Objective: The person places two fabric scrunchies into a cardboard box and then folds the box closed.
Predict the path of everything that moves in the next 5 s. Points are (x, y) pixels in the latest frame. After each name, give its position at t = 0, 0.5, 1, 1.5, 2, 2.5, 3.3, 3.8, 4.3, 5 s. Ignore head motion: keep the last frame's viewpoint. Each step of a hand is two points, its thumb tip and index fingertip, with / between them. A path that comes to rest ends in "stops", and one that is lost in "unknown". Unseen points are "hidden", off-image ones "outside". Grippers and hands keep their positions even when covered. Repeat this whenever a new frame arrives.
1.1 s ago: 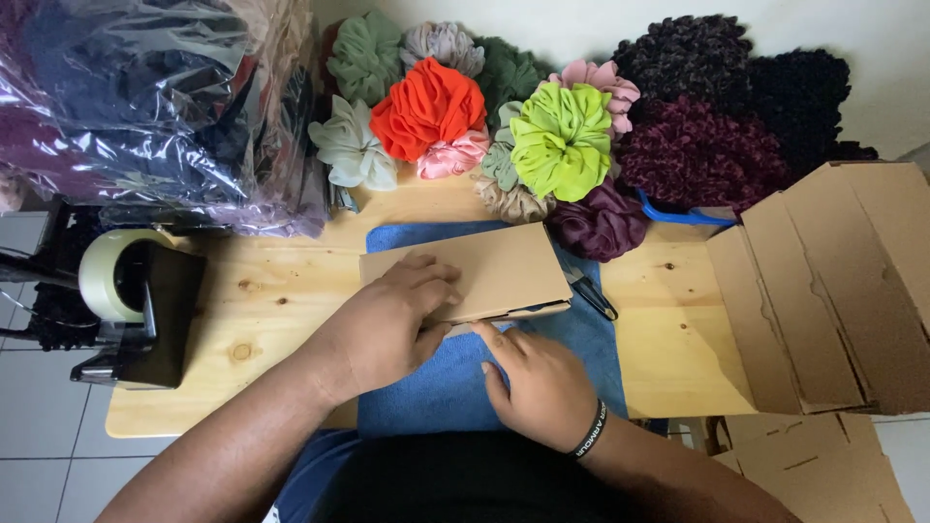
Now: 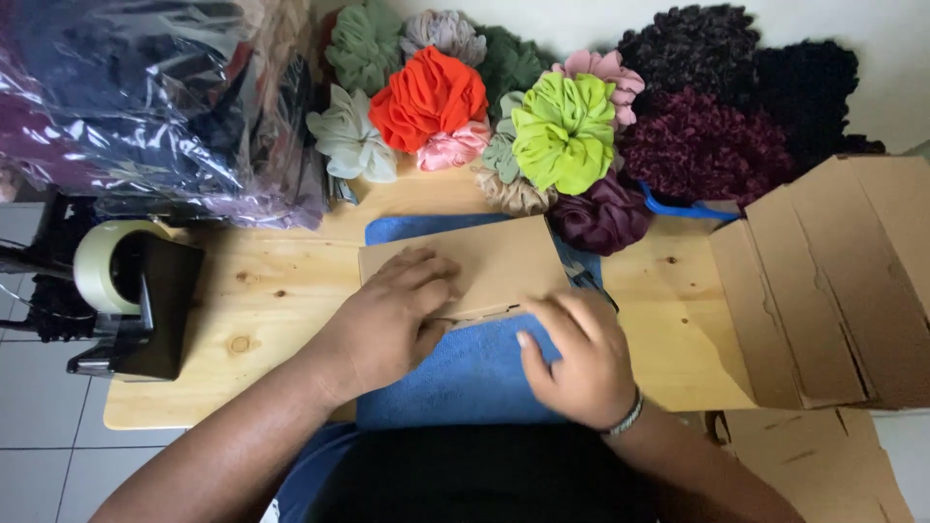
brown cardboard box: (465, 272) (462, 270) (463, 275) (460, 295) (613, 293) outside outside stops
black thread snips: (589, 282) (589, 282) (589, 282) (589, 282) (589, 282) (589, 282) (589, 282) (577, 278) (509, 252) (509, 225)
blue towel: (477, 353) (477, 353) (477, 353) (477, 353) (477, 353) (477, 353) (477, 353) (483, 328) (475, 324) (472, 319)
left hand: (449, 324)/(456, 296) (452, 335)/(481, 283) (409, 317)/(367, 280) (388, 333)/(359, 259) (367, 297)/(379, 230) (342, 254)/(348, 238) (388, 277)/(386, 252) (375, 258)/(377, 241) (377, 254)/(377, 242) (362, 236)/(367, 238)
right hand: (520, 334)/(515, 306) (500, 334)/(479, 296) (532, 291)/(553, 241) (545, 367)/(601, 278) (705, 454)/(822, 391) outside (669, 349)/(679, 301) (581, 290)/(576, 260) (510, 257)/(510, 249) (504, 231)/(506, 217)

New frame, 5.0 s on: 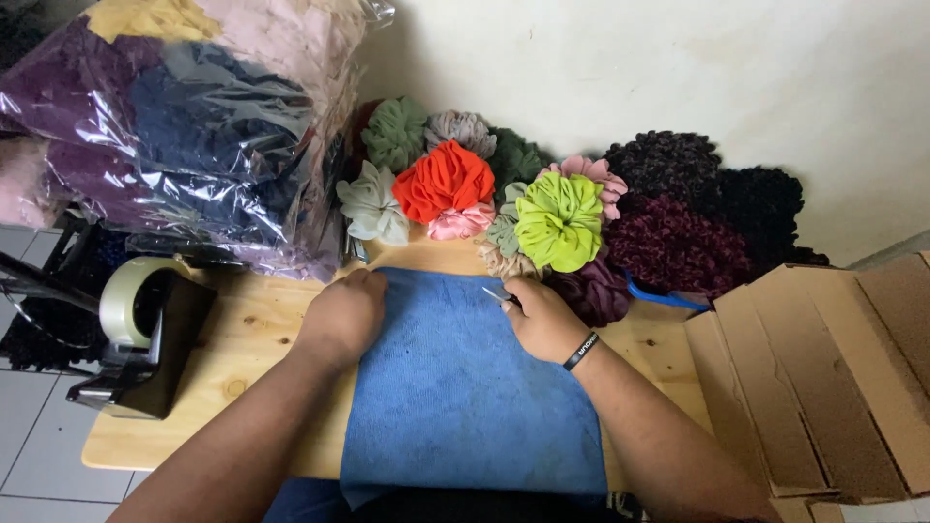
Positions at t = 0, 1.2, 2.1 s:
black thread snips: (507, 298) hidden (600, 329)
lime green scrunchie: (559, 221) (547, 227) (688, 352)
left hand: (372, 295)/(374, 297) (411, 323)/(410, 284) (448, 325)/(456, 302)
right hand: (503, 302)/(504, 290) (549, 265)/(553, 258) (583, 338)/(585, 309)

